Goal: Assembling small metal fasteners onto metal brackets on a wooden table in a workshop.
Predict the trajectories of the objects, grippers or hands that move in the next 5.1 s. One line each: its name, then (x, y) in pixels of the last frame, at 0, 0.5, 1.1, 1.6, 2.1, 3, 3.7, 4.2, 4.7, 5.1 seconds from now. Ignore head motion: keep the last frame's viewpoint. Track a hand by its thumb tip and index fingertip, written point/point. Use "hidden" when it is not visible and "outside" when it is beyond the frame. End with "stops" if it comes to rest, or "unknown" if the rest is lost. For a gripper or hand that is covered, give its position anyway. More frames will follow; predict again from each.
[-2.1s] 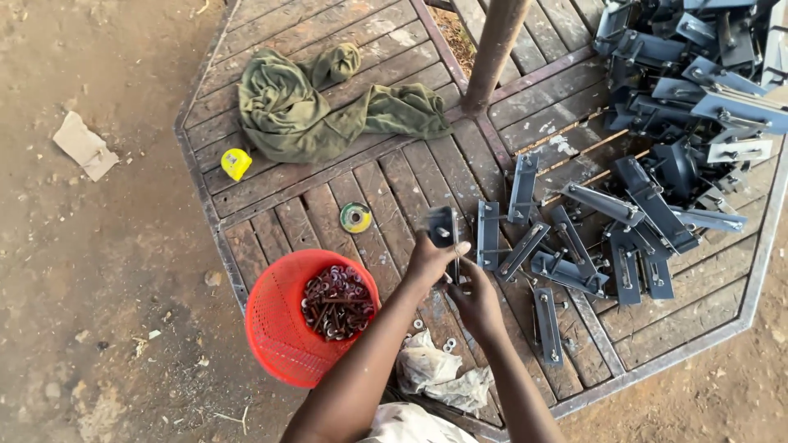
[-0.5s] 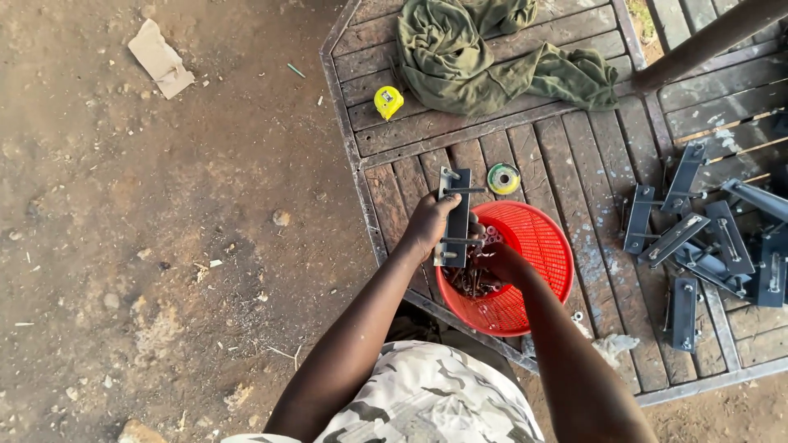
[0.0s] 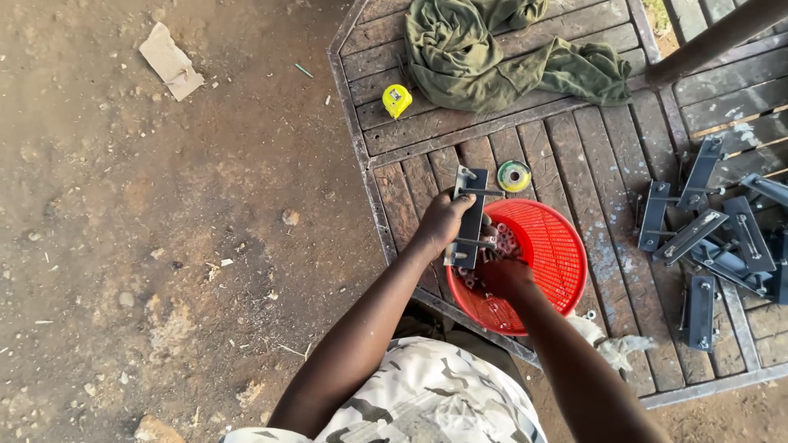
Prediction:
left hand: (492, 195)/(490, 198) (491, 198)/(490, 204) (492, 196)/(491, 203) (476, 195)/(479, 201) (480, 198)/(480, 204) (481, 198)/(479, 206) (492, 198)/(491, 207) stops
right hand: (481, 280)/(487, 277) (470, 268)/(470, 264) (452, 282)/(453, 277) (462, 252)/(456, 257) (468, 282)/(470, 267) (487, 251)/(491, 252) (483, 257)/(479, 253) (461, 276)/(468, 271) (476, 247)/(471, 253) (501, 283)/(493, 283)

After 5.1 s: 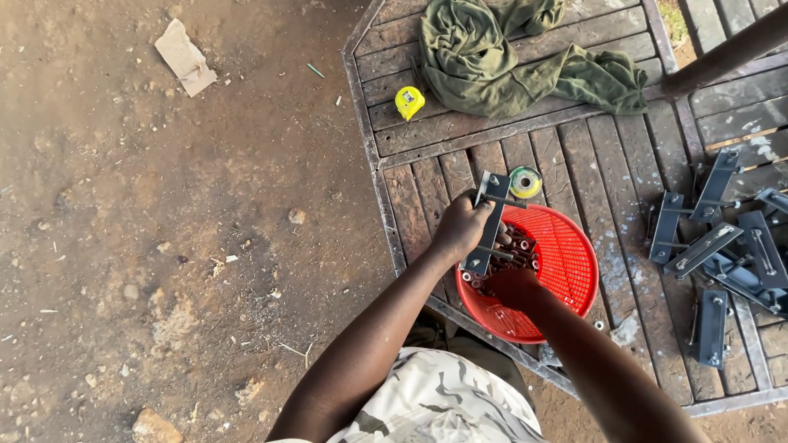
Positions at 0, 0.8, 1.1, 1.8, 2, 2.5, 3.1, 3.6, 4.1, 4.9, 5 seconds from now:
dark metal bracket with bolts: (486, 224) (483, 226) (483, 224) (484, 226) (495, 225) (530, 230) (529, 231) (545, 239) (545, 240) (570, 264) (573, 266)
small silver nut: hidden hidden hidden hidden (543, 257) (561, 268) (563, 278) (565, 286) (564, 288) (600, 304) (600, 304)
left hand: (508, 203)/(507, 210) (509, 206)/(507, 214) (505, 206)/(504, 215) (506, 207)/(501, 207) (509, 190)/(513, 197) (525, 182)/(546, 214) (515, 182)/(550, 219) (554, 200)/(567, 218) (546, 199)/(559, 218) (555, 225)/(578, 250) (553, 228)/(565, 241)
right hand: (509, 291)/(501, 291) (486, 269)/(482, 269) (485, 283)/(483, 277) (517, 252)/(512, 241) (545, 255)/(540, 247) (561, 274)/(564, 268) (551, 286)/(563, 268) (575, 277)/(552, 302) (581, 275)/(553, 306) (631, 300)/(614, 302) (616, 311)/(614, 305)

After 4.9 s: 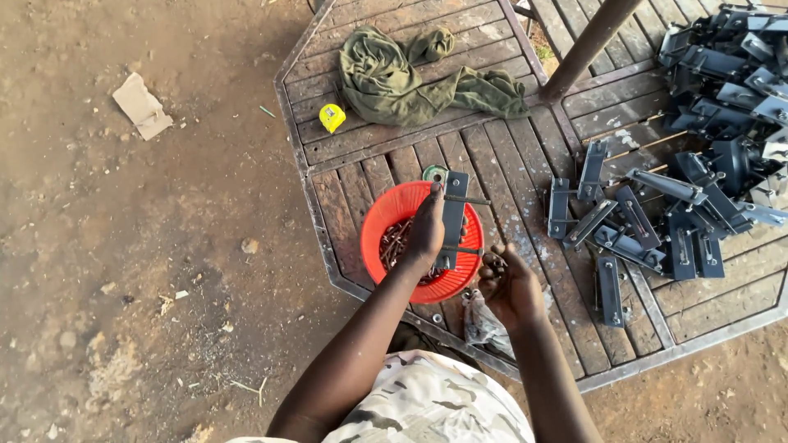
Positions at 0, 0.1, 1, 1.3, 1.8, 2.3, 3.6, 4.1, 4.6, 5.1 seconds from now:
dark metal bracket with bolts: (452, 220) (459, 225) (512, 231) (520, 229) (524, 228) (532, 229) (543, 233) (544, 236) (547, 236) (539, 233)
small silver nut: hidden hidden (547, 232) (561, 232) (568, 235) (566, 239) (575, 246) (576, 245) stops
left hand: (432, 186)/(457, 208) (434, 190)/(452, 206) (510, 201)/(506, 206) (516, 209)/(514, 218) (514, 207)/(516, 225) (526, 209)/(526, 231) (540, 217)/(534, 235) (543, 224)/(535, 237) (547, 224)/(539, 237) (535, 220)/(532, 237)
right hand: (506, 247)/(494, 251) (503, 264)/(501, 259) (547, 240)/(546, 226) (563, 232)/(551, 232) (572, 230)/(557, 241) (570, 243)/(562, 235) (580, 246)/(570, 239) (583, 244)/(571, 246) (585, 244)/(572, 244) (583, 240)/(566, 247)

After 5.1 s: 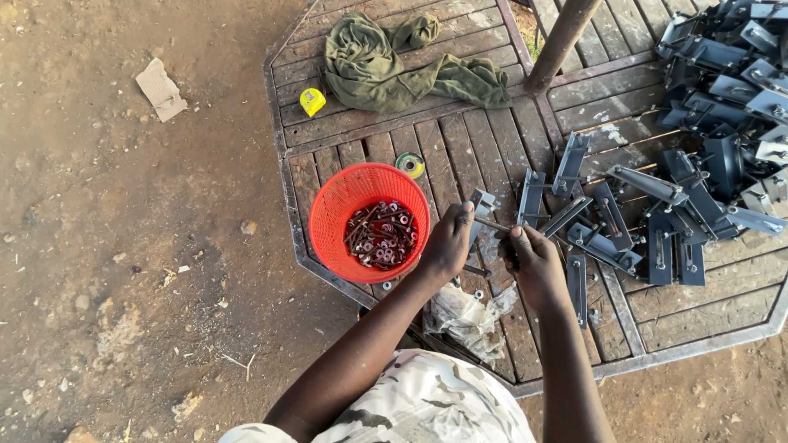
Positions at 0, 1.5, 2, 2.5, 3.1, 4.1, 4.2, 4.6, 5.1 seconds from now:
dark metal bracket with bolts: (474, 221) (483, 220) (486, 220) (461, 225) (446, 223) (458, 211) (462, 211) (462, 206) (463, 203)
small silver nut: (512, 230) (517, 234) (513, 230) (491, 195) (475, 197) (487, 188) (491, 189) (494, 183) (495, 180)
left hand: (467, 207)/(470, 226) (478, 204)/(481, 219) (480, 203)/(484, 223) (451, 178)/(461, 203) (437, 183)/(444, 208) (458, 171)/(453, 193) (461, 171)/(455, 193) (460, 168)/(460, 191) (462, 165)/(462, 186)
right hand: (517, 231)/(502, 238) (535, 222)/(516, 257) (517, 227)/(520, 231) (518, 259)/(511, 247) (497, 259)/(486, 249) (476, 242)/(484, 265) (482, 238)/(482, 268) (479, 244)/(491, 252) (477, 253)/(495, 242)

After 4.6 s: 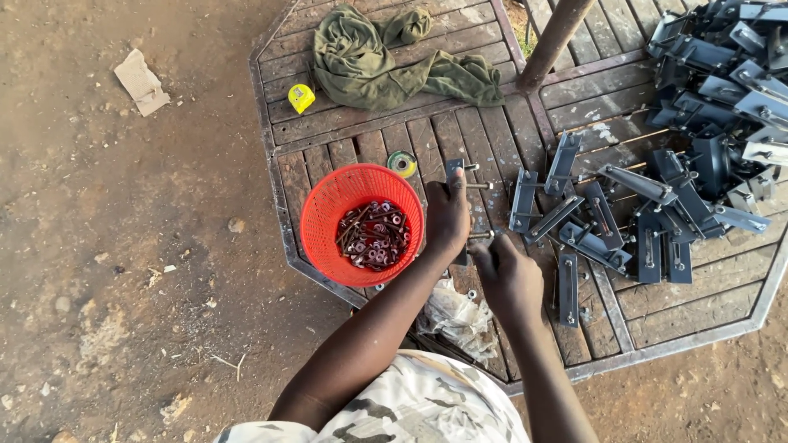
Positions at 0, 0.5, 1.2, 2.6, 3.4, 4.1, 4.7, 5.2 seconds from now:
dark metal bracket with bolts: (458, 209) (459, 207) (462, 208) (479, 239) (482, 248) (482, 249) (484, 249) (473, 253)
left hand: (456, 171)/(455, 193) (458, 168)/(457, 189) (462, 168)/(460, 192) (486, 209)/(477, 234) (507, 216)/(485, 235) (503, 216)/(482, 236) (510, 219)/(486, 237) (495, 229)/(471, 236)
right hand: (475, 248)/(488, 256) (474, 257)/(492, 246) (472, 259)/(484, 248) (553, 235)/(546, 220) (519, 222)/(522, 235) (514, 232)/(525, 231) (523, 232)/(527, 246) (500, 252)/(501, 260)

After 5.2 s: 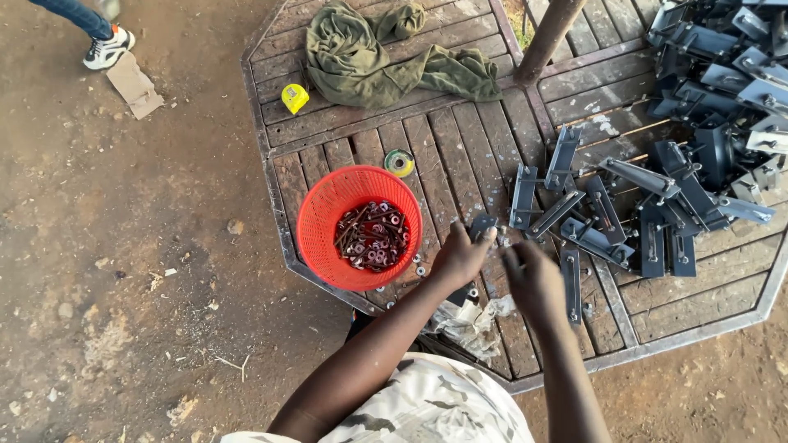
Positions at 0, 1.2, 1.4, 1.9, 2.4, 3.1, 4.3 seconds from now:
dark metal bracket with bolts: (475, 252) (477, 183) stops
dark metal bracket with bolts: (523, 197) (528, 182) (527, 181) (480, 196) (469, 218) (463, 224) (456, 229)
small silver nut: hidden hidden hidden hidden (504, 244) (502, 245) (483, 254)
left hand: (497, 230)/(473, 237) (483, 214)/(473, 223) (484, 207)/(475, 217) (472, 175)/(475, 196) (447, 168)/(452, 189) (435, 175)/(473, 210) (445, 182)/(466, 202)
right hand: (502, 252)/(504, 260) (503, 200)/(537, 196) (508, 200)/(535, 198) (503, 200)/(507, 185) (524, 247)/(515, 234) (509, 249)/(504, 239) (492, 244)/(480, 252)

